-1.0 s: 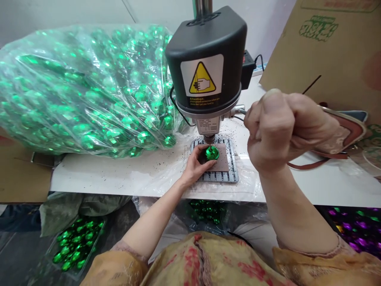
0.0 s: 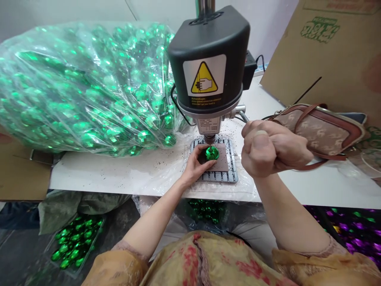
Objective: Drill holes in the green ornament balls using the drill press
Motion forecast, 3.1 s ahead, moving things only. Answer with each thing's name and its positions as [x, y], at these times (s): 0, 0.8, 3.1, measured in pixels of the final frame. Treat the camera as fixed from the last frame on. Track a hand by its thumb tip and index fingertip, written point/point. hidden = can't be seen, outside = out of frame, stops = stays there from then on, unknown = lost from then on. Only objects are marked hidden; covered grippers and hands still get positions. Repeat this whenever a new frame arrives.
drill press feed lever: [245, 120] [249, 110] [248, 106]
green ornament ball: [212, 153] [212, 187] hidden
left hand: [217, 161]/[209, 147] [219, 194]/[214, 179] [166, 106]/[169, 105]
right hand: [248, 135]/[264, 156] [277, 35]/[285, 98] [271, 66]/[270, 120]

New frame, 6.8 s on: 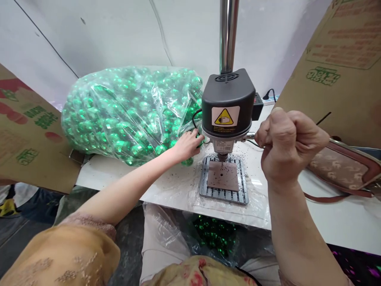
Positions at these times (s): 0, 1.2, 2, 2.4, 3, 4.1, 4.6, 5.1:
green ornament ball: hidden [218, 167] [223, 171] [224, 171] [224, 171] [223, 234] hidden hidden
right hand: [272, 113]/[274, 144] [273, 111]/[277, 143] [270, 120]/[284, 152] [268, 138]/[275, 166] [263, 154]/[276, 175] [276, 108]/[280, 147] [275, 112]/[277, 147] [273, 114]/[278, 148]

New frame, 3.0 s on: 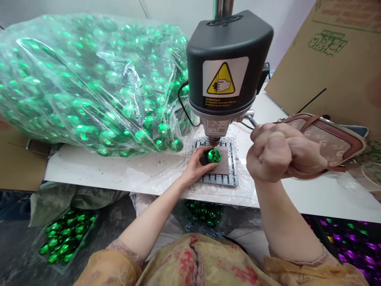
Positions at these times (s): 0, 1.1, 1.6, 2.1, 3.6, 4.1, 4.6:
drill press feed lever: [254, 123] [259, 117] [259, 116] [260, 114] hidden hidden [283, 111]
green ornament ball: [214, 156] [213, 217] hidden hidden hidden hidden hidden
green ornament ball: [177, 145] [177, 145] [177, 145] [177, 145] hidden outside hidden
left hand: [218, 163]/[213, 148] [213, 223]/[217, 210] [181, 133]/[184, 131] unknown
right hand: [268, 137]/[276, 162] [305, 62]/[293, 128] [302, 70]/[287, 128] [299, 73]/[289, 128] unknown

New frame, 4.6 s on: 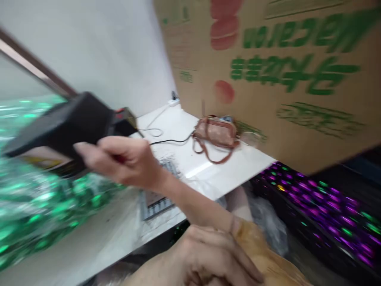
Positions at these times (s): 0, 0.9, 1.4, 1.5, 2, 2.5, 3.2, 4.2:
drill press feed lever: [118, 158] [96, 164] [96, 164] [97, 164] [95, 170] [100, 170] [101, 168] [129, 164]
green ornament ball: hidden hidden [123, 176] [117, 179] [136, 195] [148, 187] [155, 187] [154, 187]
right hand: [77, 151]/[103, 169] [84, 152]/[120, 173] [81, 154]/[119, 173] [84, 154]/[121, 173] [79, 154]/[119, 175] [83, 152]/[127, 169] [82, 153]/[129, 168] [130, 177]/[159, 184]

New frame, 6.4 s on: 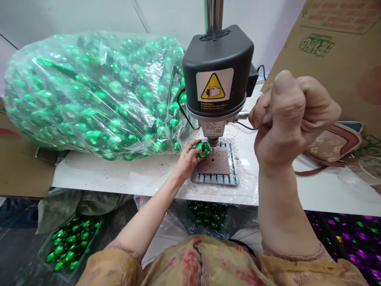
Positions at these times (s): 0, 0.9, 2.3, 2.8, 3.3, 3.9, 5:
drill press feed lever: [250, 116] [251, 116] [248, 123] [248, 127] [250, 115] [251, 116] [254, 114]
green ornament ball: [203, 149] [212, 155] [214, 156] [214, 156] [216, 191] hidden hidden
left hand: [201, 147]/[199, 141] [215, 162]/[210, 148] [218, 163]/[211, 150] [218, 163]/[211, 150] [223, 200]/[219, 185] [192, 152]/[196, 151] [203, 155]/[198, 145]
right hand: [278, 75]/[277, 124] [278, 82]/[278, 123] [259, 130]/[270, 156] [252, 142]/[264, 162] [279, 56]/[282, 111] [279, 71]/[277, 119] [277, 71]/[272, 121]

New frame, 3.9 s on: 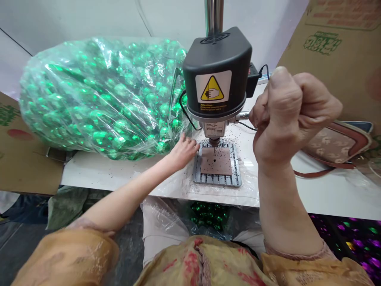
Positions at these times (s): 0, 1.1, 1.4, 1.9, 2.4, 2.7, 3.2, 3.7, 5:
drill press feed lever: [250, 116] [253, 115] [253, 116] [253, 116] [253, 116] [249, 119] [248, 123] [247, 125] [249, 115]
green ornament ball: hidden [199, 150] [204, 151] [211, 153] [215, 156] [216, 156] [216, 156] [216, 156] hidden
left hand: [195, 152]/[198, 152] [205, 155]/[200, 145] [203, 147]/[199, 140] [211, 152]/[208, 146] [220, 161]/[214, 149] [220, 162]/[214, 149] [220, 162]/[215, 149] [220, 162]/[214, 149] [191, 143]/[197, 146]
right hand: [277, 72]/[277, 119] [274, 72]/[272, 121] [277, 74]/[274, 122] [277, 80]/[278, 123] [273, 83]/[280, 129] [271, 112]/[275, 146] [263, 130]/[271, 155] [254, 141]/[266, 161] [277, 75]/[279, 122]

